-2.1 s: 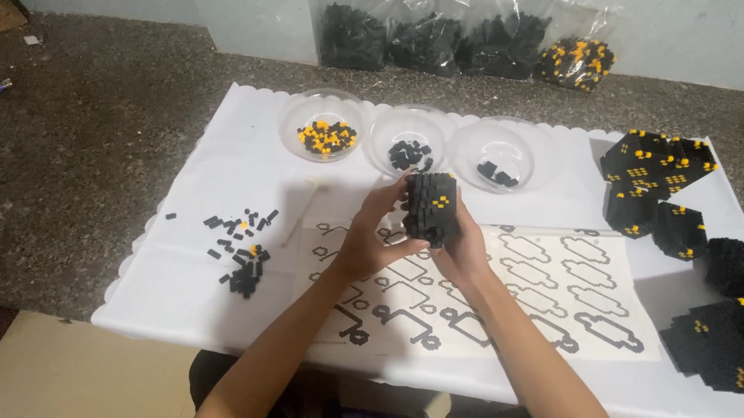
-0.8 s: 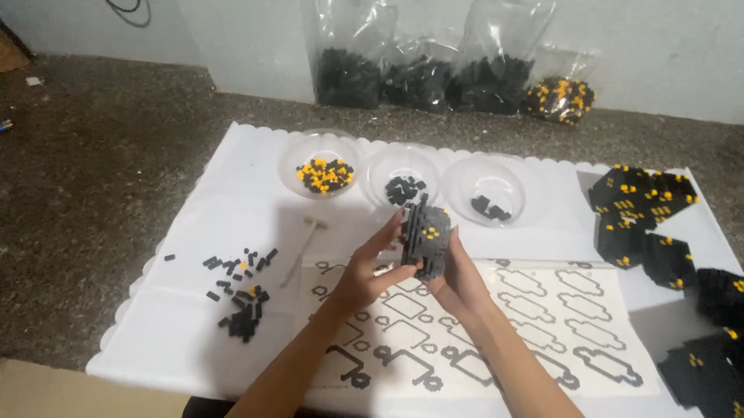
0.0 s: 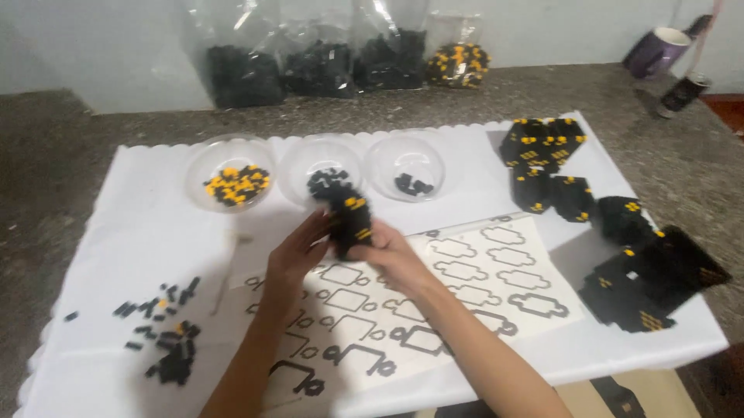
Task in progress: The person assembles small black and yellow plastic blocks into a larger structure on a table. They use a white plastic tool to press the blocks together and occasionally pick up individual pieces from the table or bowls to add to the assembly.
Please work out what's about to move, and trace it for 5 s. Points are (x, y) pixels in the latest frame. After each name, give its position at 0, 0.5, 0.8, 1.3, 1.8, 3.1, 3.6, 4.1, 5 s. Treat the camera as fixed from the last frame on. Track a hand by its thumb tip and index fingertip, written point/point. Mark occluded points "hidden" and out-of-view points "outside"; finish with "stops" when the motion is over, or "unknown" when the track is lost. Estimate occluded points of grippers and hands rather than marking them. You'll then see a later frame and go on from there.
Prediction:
black and yellow block assembly: (348, 223) (450, 167) (495, 165) (455, 167) (322, 227) (292, 231) (312, 249) (330, 238) (328, 241)
left hand: (324, 250)/(318, 213) (297, 229)/(304, 207) (235, 224)/(238, 201) (117, 290)/(119, 270) (329, 249)/(310, 194) (283, 222)/(274, 185) (303, 240)/(303, 200) (251, 209)/(254, 190) (259, 222)/(263, 209)
right hand: (342, 255)/(340, 224) (413, 184)/(460, 159) (461, 176)/(512, 172) (423, 186)/(461, 165) (324, 259)/(343, 204) (327, 252)/(345, 208) (308, 273)/(309, 240) (326, 259)/(330, 225) (323, 263)/(333, 225)

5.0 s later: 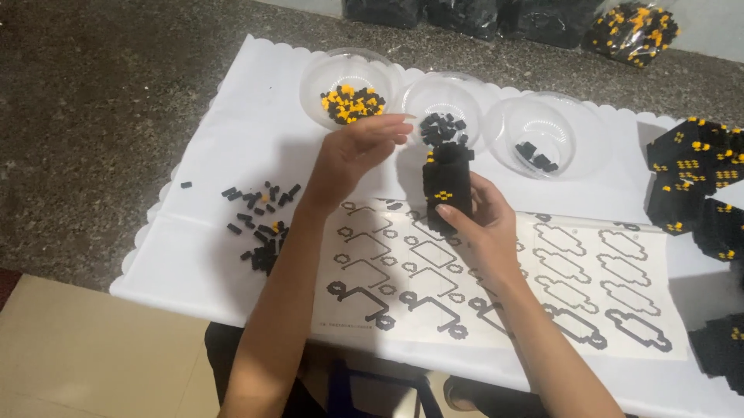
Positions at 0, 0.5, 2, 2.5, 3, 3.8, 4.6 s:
black and yellow block assembly: (448, 188) (435, 192) (431, 201) (419, 207) (419, 209) (420, 203) (447, 184)
left hand: (394, 146)/(404, 133) (408, 156)/(422, 145) (414, 165)/(429, 148) (409, 143)/(425, 162) (410, 148)/(426, 166) (398, 190)/(420, 163) (413, 150)/(421, 130)
right hand: (437, 209)/(455, 173) (424, 218)/(440, 177) (435, 220)/(440, 182) (421, 226)/(425, 191) (419, 230)/(425, 190) (428, 221)/(424, 189) (433, 214)/(466, 165)

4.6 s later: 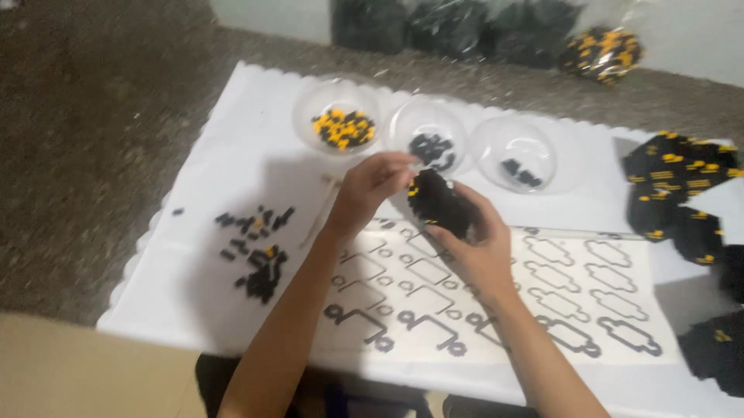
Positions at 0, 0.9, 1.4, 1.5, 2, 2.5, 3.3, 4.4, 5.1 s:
black and yellow block assembly: (439, 204) (461, 205) (624, 193) (634, 198) (603, 207) (596, 204) stops
left hand: (405, 173)/(411, 154) (438, 216)/(442, 160) (406, 162)/(414, 142) (401, 162)/(412, 144) (326, 137)/(340, 119) (291, 130)/(307, 111) (298, 132)/(318, 111) (363, 153)/(365, 141) (263, 278)/(257, 246)
right hand: (427, 234)/(457, 186) (456, 221)/(463, 177) (592, 198)/(621, 183) (613, 197)/(639, 189) (586, 199)/(602, 199) (581, 190)/(605, 200) (563, 236)/(618, 219) (490, 193)/(491, 188) (499, 190)/(498, 184)

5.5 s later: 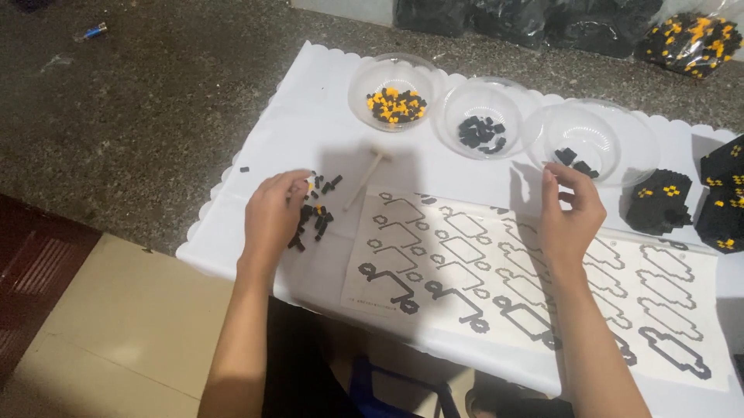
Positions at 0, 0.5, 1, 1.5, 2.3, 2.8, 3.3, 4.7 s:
left hand: (303, 193)/(309, 177) (309, 178)/(317, 165) (321, 175)/(330, 166) (311, 173)/(322, 164) (295, 176)/(312, 162) (320, 190)/(337, 172) (312, 170)/(324, 168) (269, 161)/(264, 140)

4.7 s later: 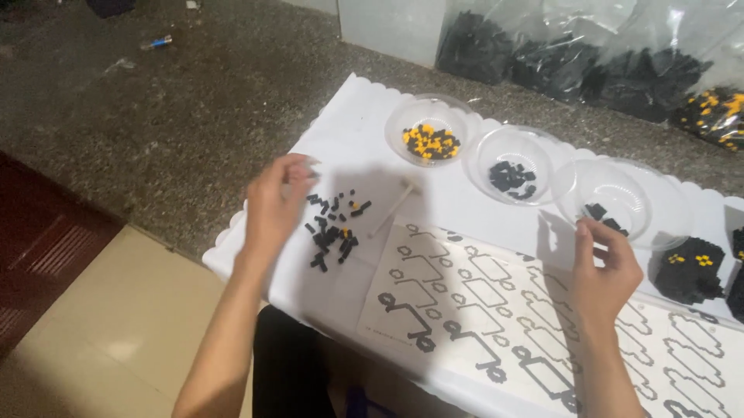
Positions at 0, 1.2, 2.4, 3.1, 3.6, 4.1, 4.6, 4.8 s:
left hand: (312, 180)/(310, 161) (560, 231)/(574, 191) (554, 227)/(562, 201) (553, 228)/(564, 204) (554, 231)/(565, 206) stops
right hand: (586, 229)/(585, 224) (577, 242)/(573, 229) (571, 244)/(575, 230) (575, 246)/(576, 230) (574, 244)/(575, 230) (578, 240)/(572, 228) (597, 238)/(570, 228) (598, 236)/(568, 228)

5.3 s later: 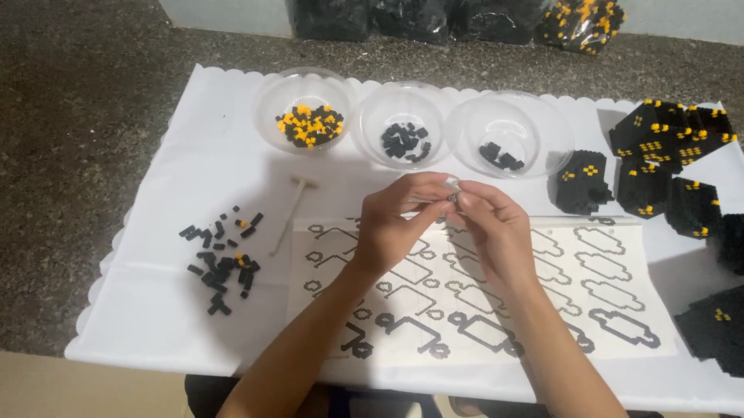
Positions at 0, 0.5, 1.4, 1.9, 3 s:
left hand: (448, 207)/(446, 177) (452, 210)/(446, 191) (456, 208)/(449, 194) (455, 209)/(442, 199) (454, 212)/(443, 196)

